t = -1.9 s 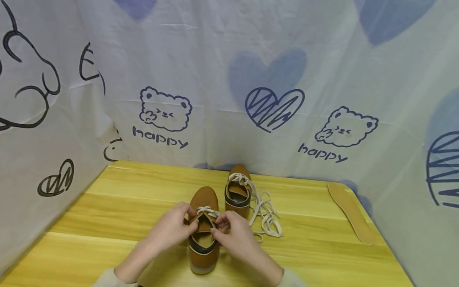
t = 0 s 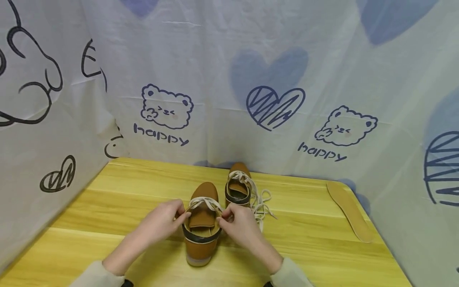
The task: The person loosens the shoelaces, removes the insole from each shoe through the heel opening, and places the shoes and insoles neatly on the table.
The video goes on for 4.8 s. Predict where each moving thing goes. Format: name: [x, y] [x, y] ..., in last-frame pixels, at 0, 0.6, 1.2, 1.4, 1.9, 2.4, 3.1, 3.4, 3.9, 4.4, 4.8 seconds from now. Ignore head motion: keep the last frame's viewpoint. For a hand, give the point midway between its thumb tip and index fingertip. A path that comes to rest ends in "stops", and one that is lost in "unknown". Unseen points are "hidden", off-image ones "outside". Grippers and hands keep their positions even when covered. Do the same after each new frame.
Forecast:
brown shoe with white laces: [203, 223] [203, 224] [203, 224] [203, 224] [213, 230] [226, 233] stops
tan insole: [203, 232] [203, 233] [201, 233] [201, 233] [225, 237] [244, 234] [248, 232] stops
left hand: [187, 213] [189, 200] [192, 206] [192, 207] [197, 218] [206, 218] [213, 220] stops
right hand: [220, 215] [213, 217] [201, 239] [204, 239] [229, 241] [254, 232] [256, 218] [247, 215] [245, 222] [242, 227] [242, 226]

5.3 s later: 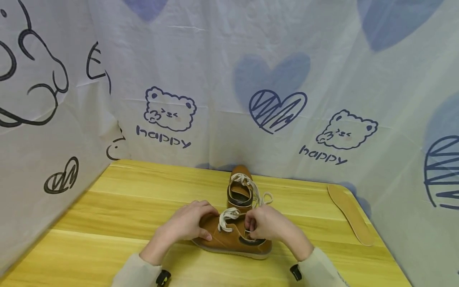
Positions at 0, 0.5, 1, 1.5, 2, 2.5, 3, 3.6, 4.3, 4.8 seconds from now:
right hand: [247, 229] [247, 225] [243, 222] [240, 217] [249, 217] [250, 216] [249, 233] [250, 233] [260, 231] [267, 228]

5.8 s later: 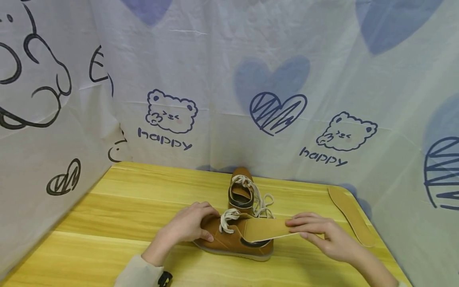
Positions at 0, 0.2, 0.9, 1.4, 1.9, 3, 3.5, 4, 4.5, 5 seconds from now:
tan insole: [273, 229] [276, 228] [288, 233] [300, 230] [319, 207] [329, 202] [324, 206] stops
right hand: [290, 227] [294, 227] [310, 233] [321, 236] [323, 216] [327, 206] [319, 214] [317, 217] [316, 199] [286, 202]

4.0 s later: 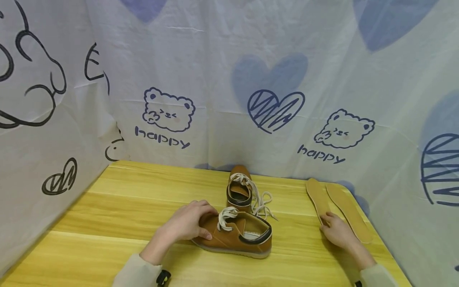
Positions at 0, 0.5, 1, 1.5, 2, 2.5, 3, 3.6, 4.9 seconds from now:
brown shoe with white laces: [230, 233] [230, 232] [230, 233] [230, 233] [231, 233] [229, 235] [221, 233] [214, 230] hidden
right hand: [315, 215] [314, 197] [284, 200] [257, 221] [255, 223] [252, 225] [242, 227] [230, 227] unknown

